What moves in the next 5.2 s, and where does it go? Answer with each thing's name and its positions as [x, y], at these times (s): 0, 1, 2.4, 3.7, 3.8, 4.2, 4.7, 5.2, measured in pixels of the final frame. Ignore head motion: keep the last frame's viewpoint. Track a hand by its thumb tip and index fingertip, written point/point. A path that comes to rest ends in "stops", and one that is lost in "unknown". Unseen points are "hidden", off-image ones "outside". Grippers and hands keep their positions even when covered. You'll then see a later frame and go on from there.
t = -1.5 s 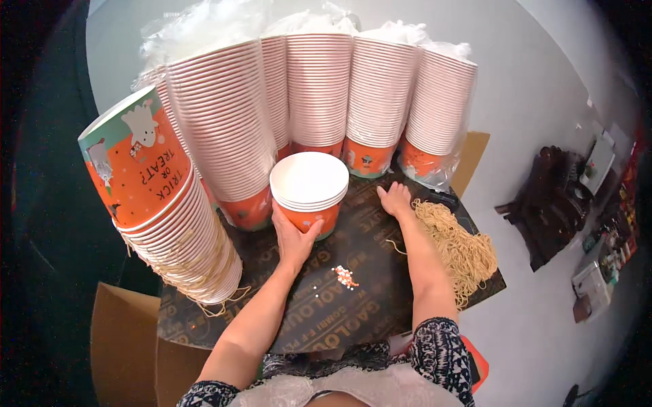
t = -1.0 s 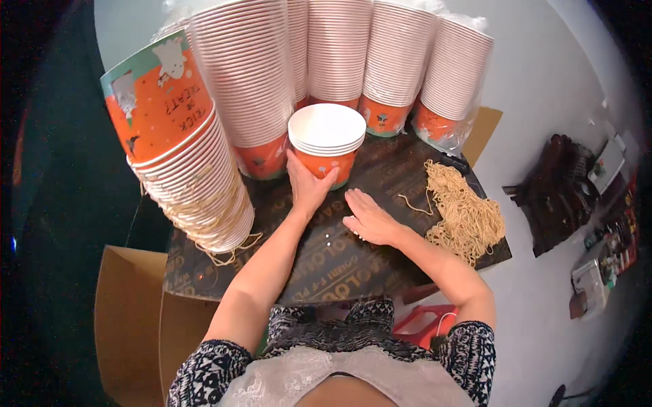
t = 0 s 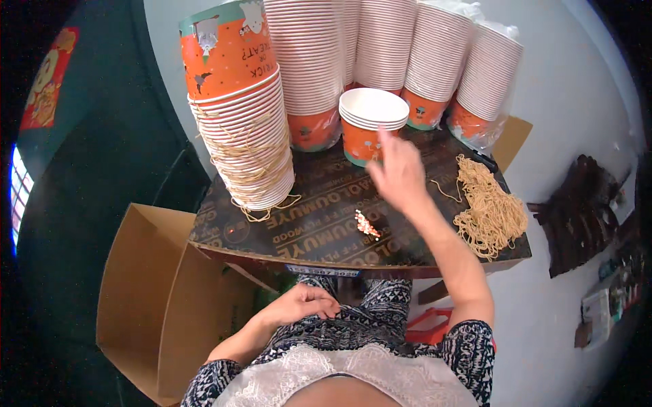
orange Halloween paper bucket: [369, 138] [252, 327] [345, 308] [341, 317] [340, 321] [329, 334] [236, 332] [240, 314]
orange Halloween paper bucket: [373, 109] [251, 315] [346, 289] [337, 297] [337, 298] [318, 307] [225, 305] [223, 289]
small pile of paper scraps: [367, 225] [367, 225] hidden [328, 314] [324, 320] hidden hidden hidden
left hand: [329, 305]/[337, 308] [252, 362]/[212, 325] [335, 308]/[320, 290] [337, 320]/[320, 305] [337, 325]/[316, 309] [328, 332]/[297, 323] [241, 325]/[214, 317] [248, 311]/[224, 304]
right hand: [369, 168]/[381, 131] [299, 335]/[300, 312] [347, 220]/[357, 187] [353, 297]/[350, 271] [363, 287]/[357, 265] [332, 257]/[326, 252] [252, 255]/[240, 241] [230, 289]/[220, 255]

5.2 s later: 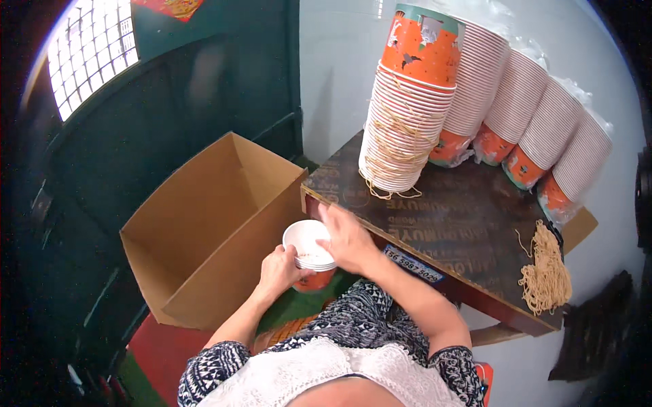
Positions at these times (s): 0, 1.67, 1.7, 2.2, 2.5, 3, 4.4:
orange Halloween paper bucket: [312, 271] [224, 167] [232, 167] [320, 181] [437, 228] [493, 212] [489, 219]
orange Halloween paper bucket: [308, 241] [196, 167] [205, 164] [323, 168] [451, 215] [516, 199] [520, 180]
left hand: [313, 273]/[293, 256] [199, 186]/[203, 191] [207, 185]/[205, 190] [312, 223]/[283, 201] [402, 258]/[400, 219] [489, 227]/[492, 158] [500, 209]/[483, 163]

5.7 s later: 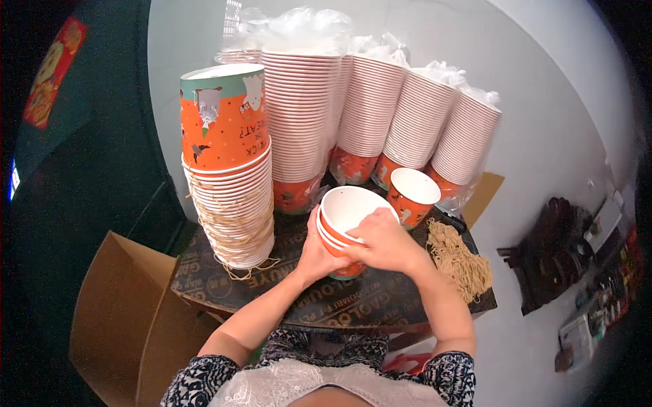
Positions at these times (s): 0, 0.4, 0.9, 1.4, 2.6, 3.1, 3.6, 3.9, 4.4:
orange Halloween paper bucket: [348, 254] [347, 252] [345, 247] [347, 250] [338, 249] [342, 249] [334, 243] [314, 258] [311, 269]
orange Halloween paper bucket: [357, 217] [355, 211] [381, 128] [357, 176] [361, 183] stops
orange Halloween paper bucket: [342, 242] [339, 237] [346, 222] [347, 223] [350, 222] [359, 222] [413, 203] [396, 219] [374, 223]
left hand: [358, 259]/[321, 204] [356, 254]/[316, 202] [352, 259]/[311, 206] [352, 260]/[313, 207] [347, 249]/[308, 206] [343, 273]/[314, 205] [328, 274]/[296, 220] [315, 296]/[273, 237] [318, 314]/[266, 254]
right hand: [352, 241]/[359, 238] [348, 234]/[358, 237] [386, 147]/[389, 152] [354, 179]/[352, 178] [330, 247]/[337, 249] [354, 257]/[362, 258] [425, 225]/[431, 228] [404, 235]/[408, 236] [378, 240]/[403, 208]

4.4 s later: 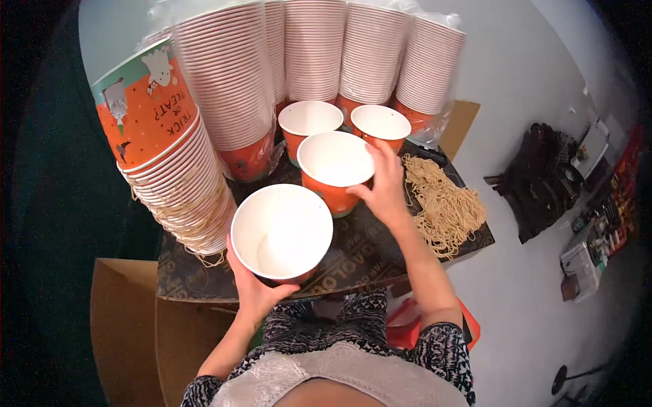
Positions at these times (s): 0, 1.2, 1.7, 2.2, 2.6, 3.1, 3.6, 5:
left hand: [300, 285]/[231, 232] [291, 264]/[292, 254] [298, 265]/[301, 246] [321, 266]/[307, 263] [296, 225]/[291, 229] [299, 239]/[305, 238] [302, 254]/[316, 246] [303, 232]/[297, 228]
right hand: [349, 188]/[369, 148] [325, 275]/[330, 278] [322, 275]/[327, 278] [324, 274]/[327, 271] [327, 268]/[330, 271] [323, 263]/[328, 267] stops

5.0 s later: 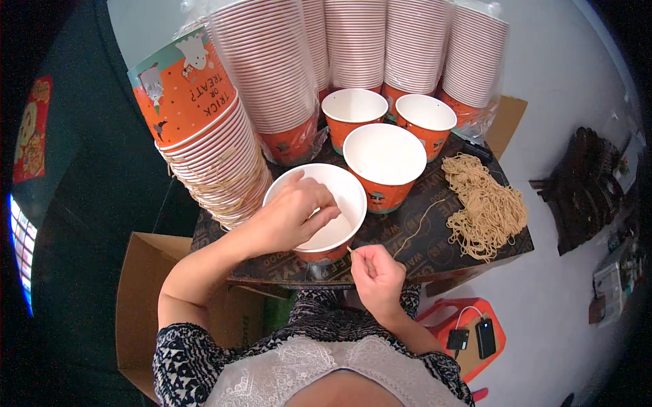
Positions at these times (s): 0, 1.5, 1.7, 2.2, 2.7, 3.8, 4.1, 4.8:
piece of tan twine: [411, 237] [410, 235] [410, 237] [385, 228] [359, 219] [353, 219] stops
left hand: [335, 217]/[330, 213] [344, 222]/[330, 230] [352, 218]/[341, 228] [353, 240]/[355, 234] [353, 238]/[351, 235] [339, 232]/[342, 220] [337, 234]/[336, 229] [343, 234]/[344, 227]
right hand: [353, 253]/[355, 256] [359, 249]/[360, 250] [356, 248]/[356, 250] [372, 223]/[364, 226] [365, 231]/[363, 214] [362, 224]/[355, 206] [354, 229]/[348, 217] [352, 234]/[348, 225]

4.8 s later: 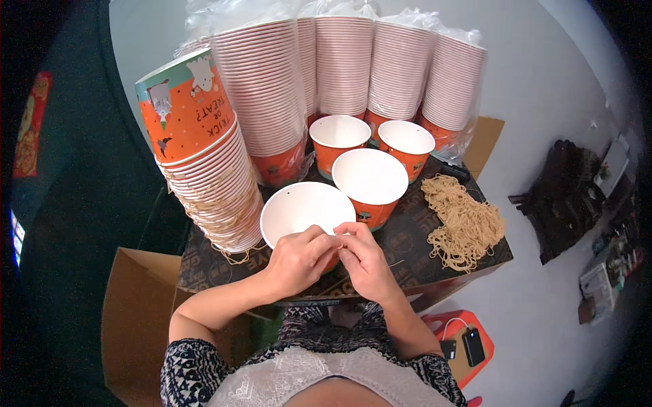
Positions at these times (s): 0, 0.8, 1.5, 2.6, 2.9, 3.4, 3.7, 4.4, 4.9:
piece of tan twine: [338, 240] [346, 251] [343, 254] [339, 254] [341, 254] [347, 252] stops
left hand: [333, 250]/[333, 244] [334, 247]/[331, 244] [333, 244]/[331, 244] [324, 237]/[320, 241] [325, 236]/[319, 238] [333, 252]/[329, 249] [334, 257]/[331, 250] [332, 248]/[331, 243] [340, 259]/[335, 253]
right hand: [341, 251]/[336, 242] [349, 260]/[349, 254] [346, 259]/[350, 257] [348, 266]/[350, 261] [348, 263]/[352, 262] [357, 250]/[355, 251] [348, 245]/[349, 245] [347, 251]/[344, 254] [350, 249]/[345, 255]

